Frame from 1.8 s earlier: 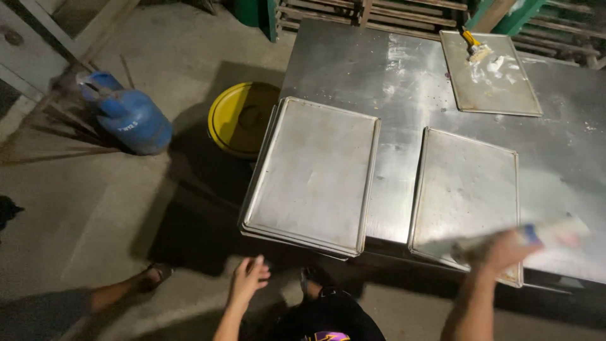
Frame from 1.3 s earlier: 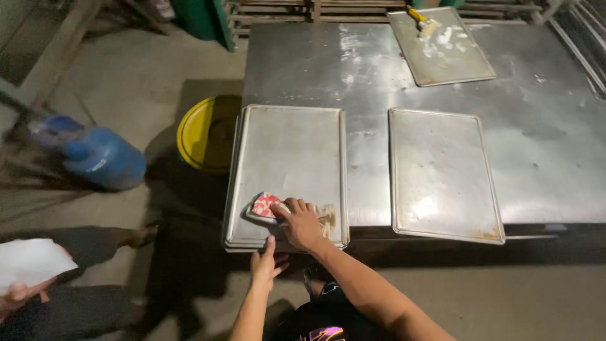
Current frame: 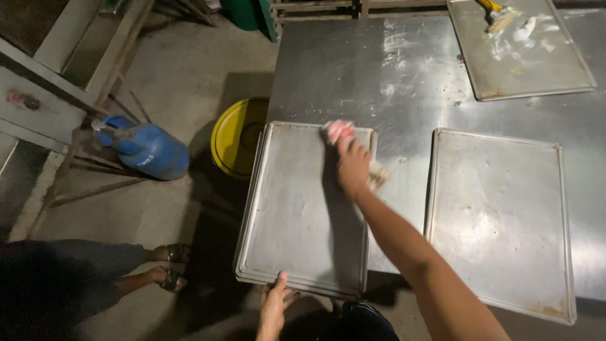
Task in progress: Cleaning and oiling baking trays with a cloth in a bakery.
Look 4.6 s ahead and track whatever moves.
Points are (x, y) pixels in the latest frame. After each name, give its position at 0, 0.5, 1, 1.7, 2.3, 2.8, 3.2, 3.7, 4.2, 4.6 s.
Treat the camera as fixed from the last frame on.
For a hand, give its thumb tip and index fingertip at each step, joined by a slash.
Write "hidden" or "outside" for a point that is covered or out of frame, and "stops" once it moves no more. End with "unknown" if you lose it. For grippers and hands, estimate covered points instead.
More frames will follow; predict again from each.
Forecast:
red and white patterned cloth: (352, 150) (272, 210) (319, 126) (285, 156) (321, 269) (376, 161) (308, 189) (318, 115) (320, 224) (386, 244)
left hand: (282, 275)/(281, 274) (280, 278)/(273, 280) (275, 279)/(272, 287) (281, 273)/(279, 274) (283, 274)/(283, 267) (282, 272)/(280, 268) (278, 276)/(271, 271) (278, 271)/(270, 277) (278, 269)/(267, 267) (307, 270)/(292, 235)
right hand: (345, 160)/(341, 138) (270, 221)/(253, 209) (309, 130)/(302, 114) (279, 160)/(275, 148) (319, 284)/(298, 268) (367, 160)/(362, 153) (307, 202)/(293, 184) (309, 117)/(304, 109) (323, 234)/(306, 214) (388, 236)/(397, 222)

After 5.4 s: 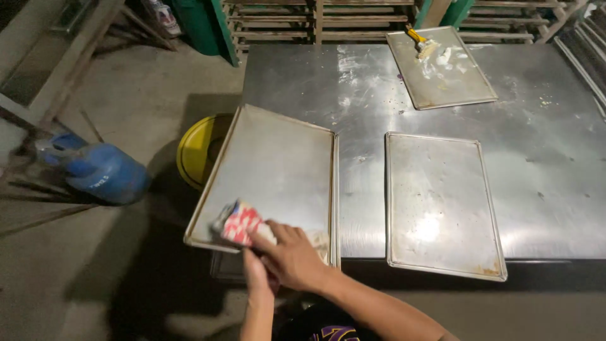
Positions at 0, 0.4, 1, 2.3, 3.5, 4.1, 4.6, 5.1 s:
red and white patterned cloth: (263, 234) (288, 196) (252, 238) (377, 188) outside (454, 310) (467, 292) (367, 221)
metal baking tray: (270, 185) (274, 217) (274, 229) (259, 172) (447, 226) (442, 218) (443, 200) (430, 200)
left hand: (252, 236)/(267, 228) (262, 271)/(267, 255) (268, 288)/(260, 269) (262, 245)/(267, 255) (237, 262)/(238, 251) (247, 269)/(249, 259) (247, 282)/(246, 286) (263, 272)/(258, 280)
right hand: (267, 257)/(252, 231) (287, 210)/(276, 192) (251, 255)/(239, 239) (377, 189)/(389, 171) (501, 314)/(486, 312) (484, 294)/(487, 296) (498, 278)/(507, 289) (364, 229)/(370, 208)

